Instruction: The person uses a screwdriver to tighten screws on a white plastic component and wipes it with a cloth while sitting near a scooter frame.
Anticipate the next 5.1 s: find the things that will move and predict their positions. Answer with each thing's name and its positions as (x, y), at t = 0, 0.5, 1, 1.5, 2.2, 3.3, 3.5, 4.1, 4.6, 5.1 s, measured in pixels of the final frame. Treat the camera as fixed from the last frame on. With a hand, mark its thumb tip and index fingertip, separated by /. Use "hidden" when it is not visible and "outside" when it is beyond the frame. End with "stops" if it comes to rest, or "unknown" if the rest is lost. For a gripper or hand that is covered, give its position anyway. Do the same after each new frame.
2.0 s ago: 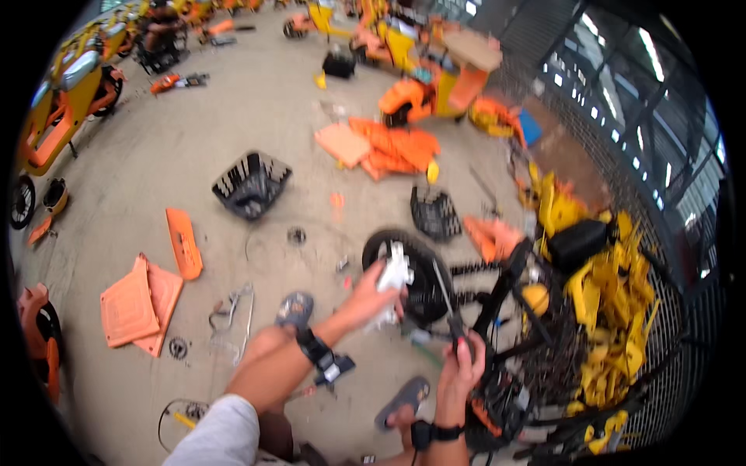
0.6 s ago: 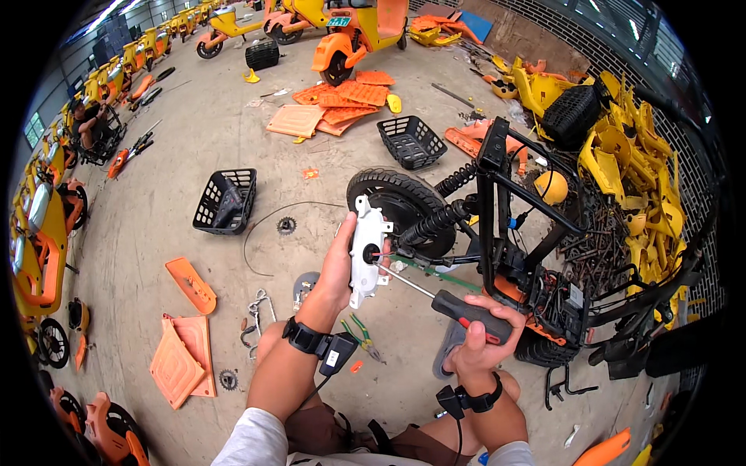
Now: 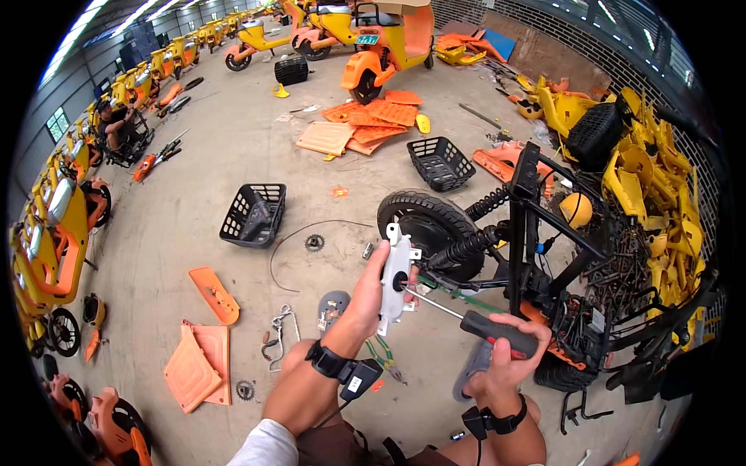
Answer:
screwdriver with black and red handle: (472, 322) (492, 326) (476, 329) (473, 330) (465, 334) (458, 337) (457, 335) (465, 345) (457, 339) (453, 341)
left hand: (381, 242)/(414, 252) (384, 243)/(420, 248) (382, 249)/(419, 255) (377, 248)/(416, 255) (370, 251)/(406, 252) (369, 248)/(407, 257) (370, 252)/(408, 253) (373, 255)/(404, 253) (382, 256)/(410, 256) (378, 258)/(406, 257)
right hand: (499, 340)/(525, 326) (535, 336)/(544, 323) (513, 345)/(531, 332) (509, 352)/(531, 335) (486, 360)/(524, 347) (471, 367)/(513, 355) (470, 373)/(513, 355) (497, 383)/(523, 356) (476, 382)/(510, 357) (471, 381)/(507, 358)

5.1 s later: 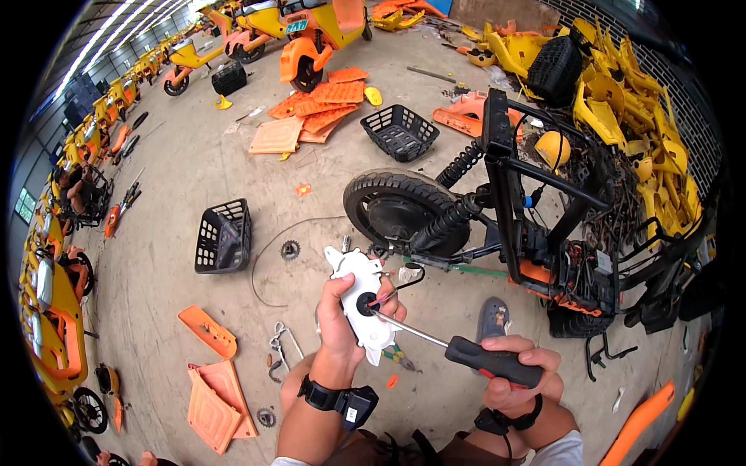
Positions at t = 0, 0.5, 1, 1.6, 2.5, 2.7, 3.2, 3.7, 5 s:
white plastic light housing with wire: (365, 303) (359, 306) (359, 307) (367, 309) (373, 301) (390, 305) (412, 289) (423, 291) (434, 281)
screwdriver with black and red handle: (457, 349) (455, 346) (457, 326) (455, 311) (453, 283) (456, 275) (464, 269) (468, 252) (466, 238)
left hand: (347, 273)/(381, 261) (342, 274)/(375, 265) (343, 278)/(371, 267) (354, 281)/(379, 271) (363, 274)/(377, 279) (405, 284)/(400, 277) (440, 304)/(425, 282) (453, 309)/(437, 288) (455, 288)/(439, 279)
right hand: (486, 392)/(523, 356) (485, 381)/(522, 350) (507, 331)/(518, 310) (505, 295)/(497, 296) (463, 310)/(451, 285) (458, 308)/(451, 273) (458, 303)/(463, 266) (468, 277)/(470, 251) (463, 247)/(454, 244)

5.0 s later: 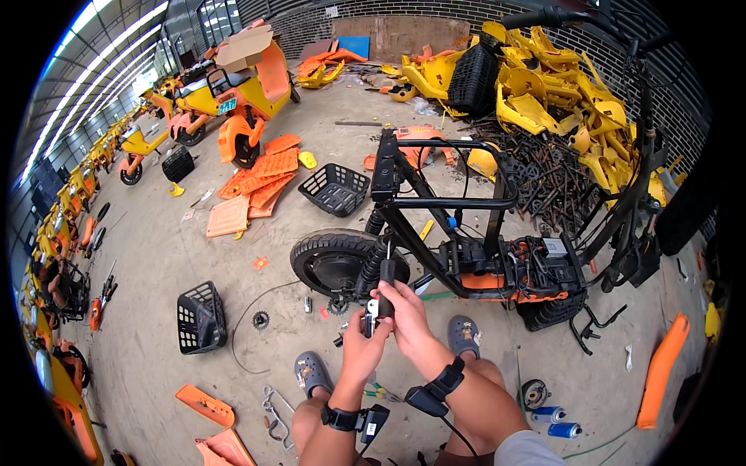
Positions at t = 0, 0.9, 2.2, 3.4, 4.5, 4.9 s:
white plastic light housing with wire: (371, 318) (356, 323) (340, 328) (309, 341) (307, 351) (315, 346)
screwdriver with black and red handle: (387, 275) (386, 273) (380, 277) (392, 321) (370, 353) (377, 349)
left hand: (389, 320)/(377, 315) (371, 326)/(362, 317) (357, 328)/(349, 317) (286, 311)/(311, 308) (272, 312)/(320, 320) (289, 312)/(327, 317)
right hand: (384, 283)/(380, 282) (390, 281)/(384, 278) (384, 272)/(372, 276) (391, 331)/(389, 321) (374, 363)/(377, 349) (379, 358)/(384, 344)

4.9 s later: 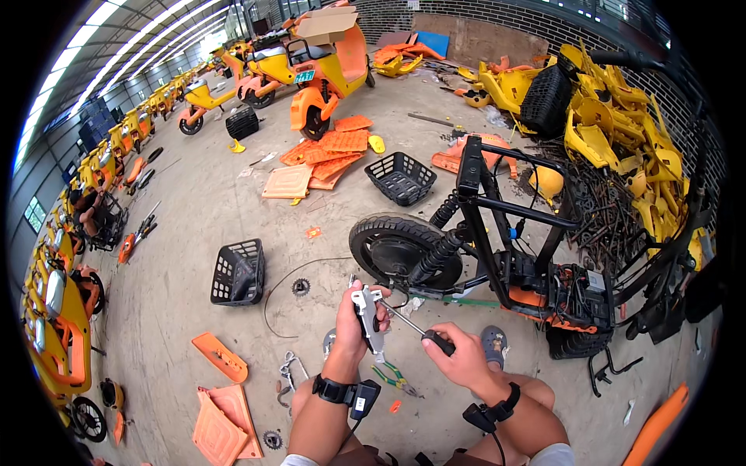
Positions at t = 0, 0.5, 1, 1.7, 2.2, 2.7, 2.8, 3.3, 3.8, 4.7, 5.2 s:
white plastic light housing with wire: (369, 319) (373, 309) (391, 301) (399, 309) (384, 312) (374, 318) (376, 318) (363, 315) (380, 330) (396, 301) (387, 304)
screwdriver with black and red handle: (427, 334) (409, 349) (430, 345) (433, 351) (412, 346) (409, 349) (409, 348) (438, 334) (426, 329) (443, 312) (431, 314)
left hand: (353, 281)/(388, 294) (363, 290)/(379, 296) (393, 291)/(392, 286) (403, 299)/(407, 287) (385, 296)/(393, 292) (371, 301)/(381, 303) (370, 300)/(381, 300) (334, 291)/(345, 301) (351, 291)/(364, 304) (390, 306)/(385, 285) (380, 309)/(378, 286)
right hand: (427, 344)/(434, 332) (415, 343)/(407, 348) (437, 330)/(417, 351) (442, 334)/(430, 358) (412, 350)/(401, 342) (410, 353)/(399, 346) (412, 352)/(399, 345) (431, 343)/(425, 330) (420, 329)/(413, 323) (422, 323)/(431, 306) (411, 327)/(420, 310)

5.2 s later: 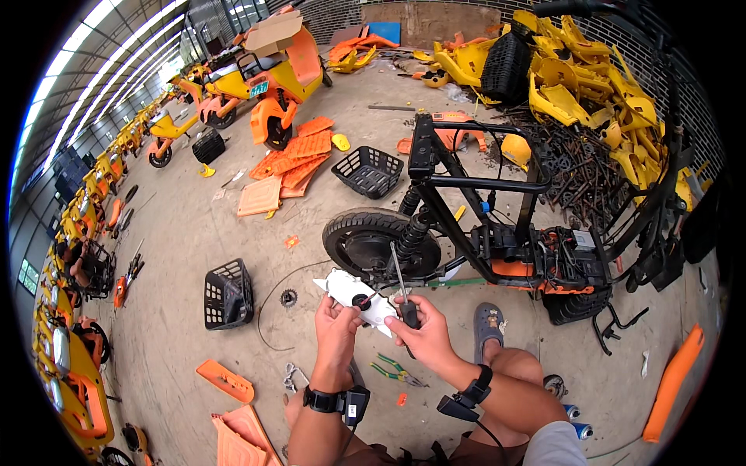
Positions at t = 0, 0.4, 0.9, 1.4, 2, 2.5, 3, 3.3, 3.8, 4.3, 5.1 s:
white plastic light housing with wire: (360, 302) (366, 299) (376, 298) (311, 288) (335, 284) (345, 285) (342, 291) (339, 293) (334, 292) (331, 297) (347, 293)
screwdriver with black and red handle: (407, 305) (414, 306) (421, 304) (442, 306) (423, 250) (435, 248) (429, 256) (432, 253) (434, 253) (437, 245) (446, 242)
left hand: (355, 309)/(349, 286) (360, 306)/(357, 284) (371, 307)/(361, 280) (319, 286)/(301, 272) (348, 285)/(330, 270) (363, 289)/(342, 274) (354, 296)/(337, 279) (351, 298)/(334, 281) (345, 301)/(333, 283) (343, 302)/(331, 285) (356, 302)/(347, 281)
right hand: (388, 322)/(396, 303) (394, 320)/(402, 303) (401, 319)/(409, 303) (433, 298)/(418, 277) (408, 257)/(385, 232) (414, 262)/(402, 236) (403, 268)/(398, 256) (405, 266)/(398, 254) (404, 265)/(400, 253) (411, 251)/(412, 218) (417, 249)/(421, 211)

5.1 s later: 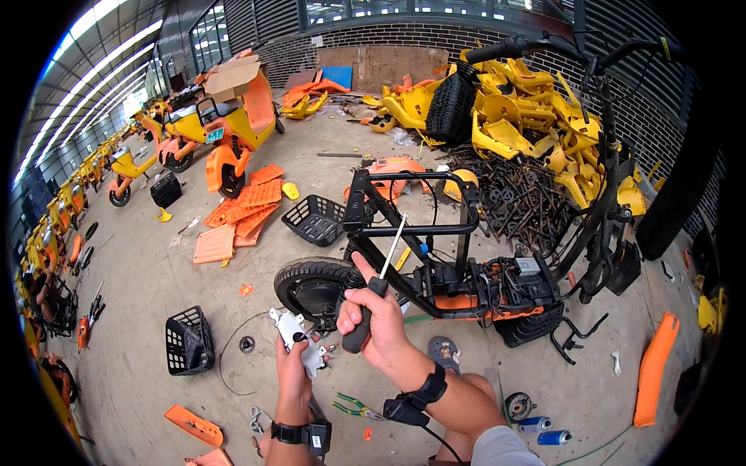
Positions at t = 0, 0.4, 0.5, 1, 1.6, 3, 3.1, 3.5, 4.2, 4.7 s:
white plastic light housing with wire: (297, 336) (299, 335) (298, 337) (302, 329) (326, 331) (314, 321) (317, 317) (306, 350) (344, 335) (351, 343)
screwdriver with black and red handle: (378, 285) (389, 284) (389, 286) (395, 291) (395, 344) (411, 333) (410, 332) (416, 338) (405, 335) (388, 350)
left hand: (305, 344)/(297, 325) (307, 343)/(299, 326) (308, 346)/(299, 328) (317, 337)/(302, 320) (331, 342)/(321, 325) (327, 333)/(300, 311) (333, 331)/(303, 309) (306, 347)/(306, 343) (343, 353)/(337, 329) (348, 360)/(345, 343)
right hand: (350, 293)/(356, 260) (360, 291)/(363, 281) (361, 292)/(366, 289) (383, 275)/(381, 265) (378, 347)/(377, 341) (394, 336)/(397, 334) (393, 335)/(396, 334) (406, 332)/(406, 328) (392, 340)/(382, 321) (371, 352)/(369, 350)

